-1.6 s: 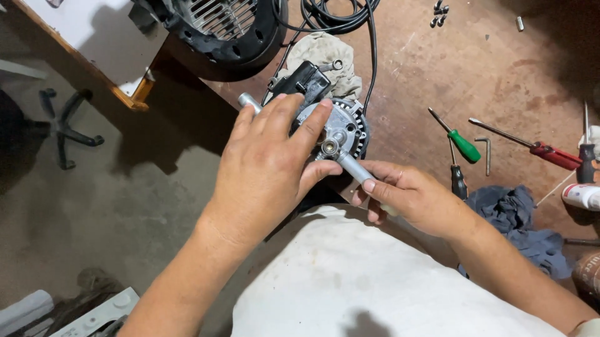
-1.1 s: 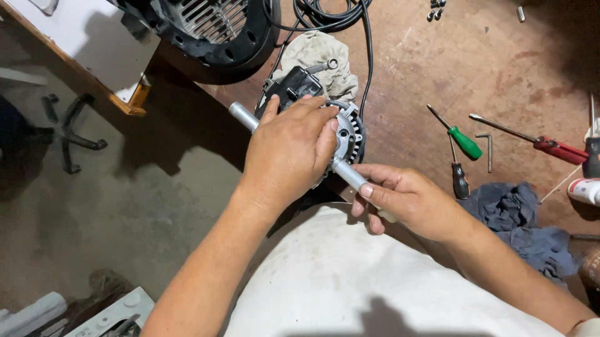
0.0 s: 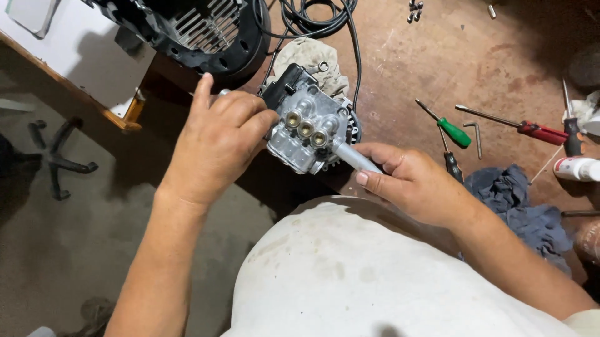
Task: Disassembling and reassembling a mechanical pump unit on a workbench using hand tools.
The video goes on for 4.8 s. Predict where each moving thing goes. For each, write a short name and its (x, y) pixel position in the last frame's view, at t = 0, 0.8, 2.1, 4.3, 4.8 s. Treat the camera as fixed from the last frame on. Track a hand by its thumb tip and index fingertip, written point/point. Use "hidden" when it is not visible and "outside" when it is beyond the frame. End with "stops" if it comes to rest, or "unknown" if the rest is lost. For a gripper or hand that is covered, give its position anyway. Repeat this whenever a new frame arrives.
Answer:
silver pump head with two pipes: (304, 131) (394, 132) (406, 124) stops
L-shaped metal hex key: (477, 137) (477, 137) (470, 132) (331, 168) (339, 166)
left hand: (262, 126)/(272, 117) (338, 214)/(348, 183) (267, 191)/(270, 165) unknown
right hand: (361, 177)/(345, 165) (413, 165)/(408, 153) (475, 141)/(478, 132) (327, 168)/(366, 185) (339, 167)/(358, 192)

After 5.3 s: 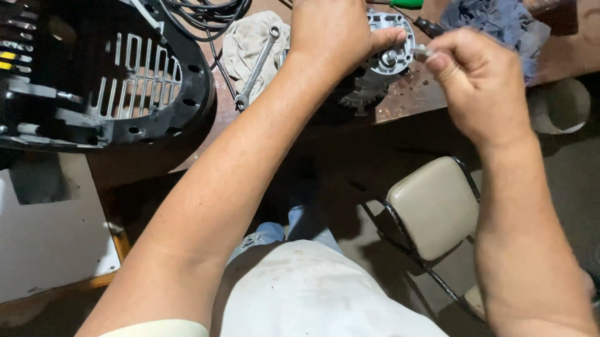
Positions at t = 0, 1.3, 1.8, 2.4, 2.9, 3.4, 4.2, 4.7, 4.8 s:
pump motor with black electrical box: (370, 49) (363, 56) (367, 61) (368, 60) (364, 54) (367, 61) (361, 49) (376, 24) (380, 24)
L-shaped metal hex key: (420, 52) (382, 67) (385, 65) (383, 68) (404, 58) (407, 50) (412, 34) (324, 39) (307, 40)
left hand: (403, 33)/(355, 4) (387, 17)/(330, 27) (381, 21)/(341, 44) (384, 23)/(344, 45) (380, 85)/(335, 53) (384, 113)/(336, 59) (360, 100)/(326, 35) (318, 36)/(320, 41) (317, 38)/(312, 40)
right hand: (425, 53)/(423, 57) (389, 63)/(389, 67) (393, 71)/(386, 71) (386, 69)/(385, 79) (407, 53)/(408, 68) (407, 52)/(425, 68) (425, 38)/(419, 50) (389, 56)/(376, 51) (425, 16)/(414, 11)

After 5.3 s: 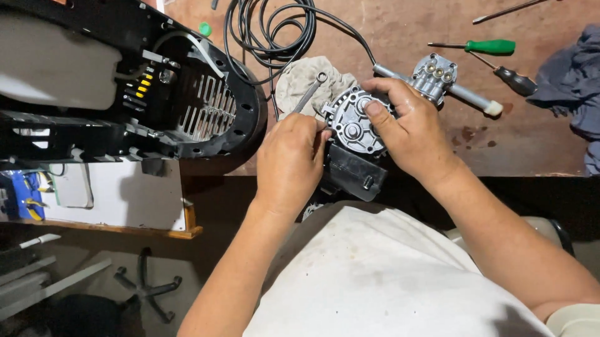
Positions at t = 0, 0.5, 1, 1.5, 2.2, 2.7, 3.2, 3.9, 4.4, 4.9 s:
pump motor with black electrical box: (357, 139) (361, 133) (350, 132) (350, 132) (355, 127) (354, 123) (357, 124) (358, 123) (358, 124) (346, 126)
L-shaped metal hex key: (302, 128) (313, 121) (339, 72) (335, 83) (336, 103) (331, 102) (331, 103) (345, 102) (343, 99) (346, 95)
left hand: (327, 135)/(321, 132) (307, 125)/(317, 125) (331, 65)/(330, 63) (325, 92)/(311, 68) (332, 112)/(333, 106) (333, 113)/(332, 107) (334, 115)/(332, 108) (336, 107)/(336, 102) (338, 107)/(334, 101) (399, 158)/(312, 95)
right hand: (369, 100)/(367, 83) (411, 69)/(354, 82) (422, 130)/(416, 105) (353, 80)/(344, 82) (348, 82)/(335, 94) (346, 67)/(331, 86) (348, 69)/(327, 92) (372, 85)/(356, 94) (345, 100)/(363, 82) (336, 99)/(361, 78)

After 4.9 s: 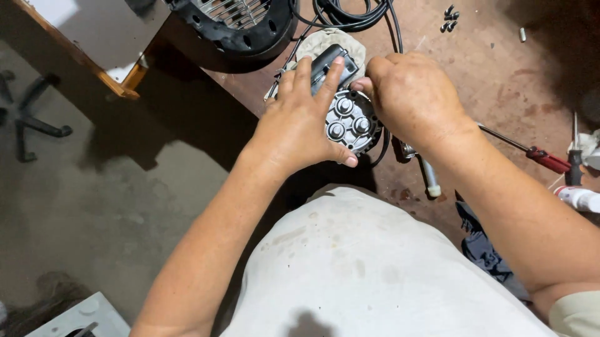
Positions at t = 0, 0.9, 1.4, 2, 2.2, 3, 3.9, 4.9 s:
silver pump head with two pipes: (411, 143) (411, 143) (411, 143) (411, 143) (411, 143) (420, 136) (525, 86) (343, 128)
L-shaped metal hex key: (362, 83) (362, 85) (355, 75) (462, 102) (453, 98) (462, 110) stops
left hand: (356, 164)/(340, 58) (356, 159)/(347, 70) (347, 159)/(344, 68) (289, 190)/(275, 152) (312, 187)/(300, 149) (334, 193)/(326, 157) (303, 217)/(292, 184) (249, 233)/(241, 203)
right hand: (352, 80)/(382, 83) (376, 72)/(391, 92) (358, 72)/(384, 91) (461, 108)/(462, 108) (455, 107)/(457, 103) (419, 167)/(433, 168) (547, 146)/(543, 144) (401, 156)/(417, 154)

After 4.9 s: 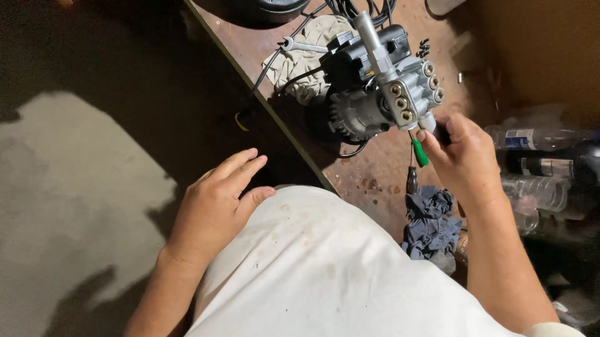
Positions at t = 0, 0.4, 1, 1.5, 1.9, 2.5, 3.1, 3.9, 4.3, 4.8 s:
silver pump head with two pipes: (410, 92) (410, 88) (406, 83) (398, 88) (386, 94) (386, 93) (406, 82) (387, 68) (358, 77) (339, 96)
left hand: (270, 191)/(262, 157) (293, 171)/(285, 133) (390, 140)/(422, 50) (377, 130)/(415, 54) (373, 142)/(407, 60) (372, 138)/(415, 63) (383, 125)/(452, 42) (399, 95)/outside (344, 82)/(283, 23) (304, 62)/(293, 46)
right hand: (422, 134)/(433, 134) (427, 133)/(438, 122) (412, 130)/(431, 136) (422, 165)/(411, 136) (418, 173)/(401, 140) (420, 172)/(394, 145) (442, 192)/(414, 165) (438, 177)/(405, 151) (433, 165)/(382, 144) (386, 164)/(355, 149)

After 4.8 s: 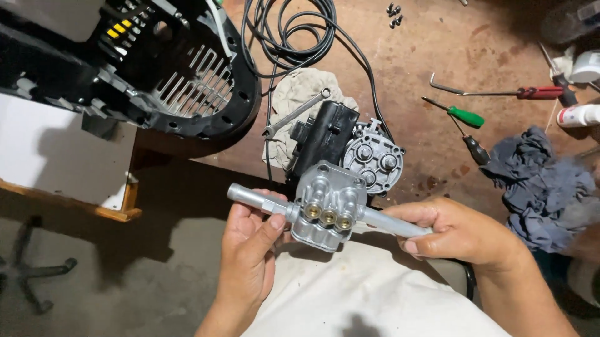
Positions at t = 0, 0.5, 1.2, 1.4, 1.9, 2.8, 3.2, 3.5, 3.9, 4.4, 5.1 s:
silver pump head with two pipes: (328, 208) (376, 209) (381, 184) (384, 187) (395, 190) (381, 189) (367, 191) (359, 192) (364, 183) (372, 172) (389, 169)
left hand: (280, 217)/(268, 195) (309, 206)/(313, 197) (313, 184)/(316, 188) (315, 187)/(316, 190) (318, 196)/(324, 193) (308, 192)/(298, 197) (316, 190)/(317, 168) (312, 190)/(314, 168) (385, 225)/(378, 142) (372, 225)/(370, 143) (412, 198)/(380, 130)
right hand: (408, 247)/(376, 229) (445, 236)/(426, 220) (458, 198)/(431, 195) (460, 198)/(433, 196) (470, 203)/(442, 202) (455, 201)/(431, 202) (438, 206)/(413, 208) (434, 222)/(418, 206) (429, 204)/(410, 197) (425, 205)/(409, 191) (436, 200)/(411, 190)

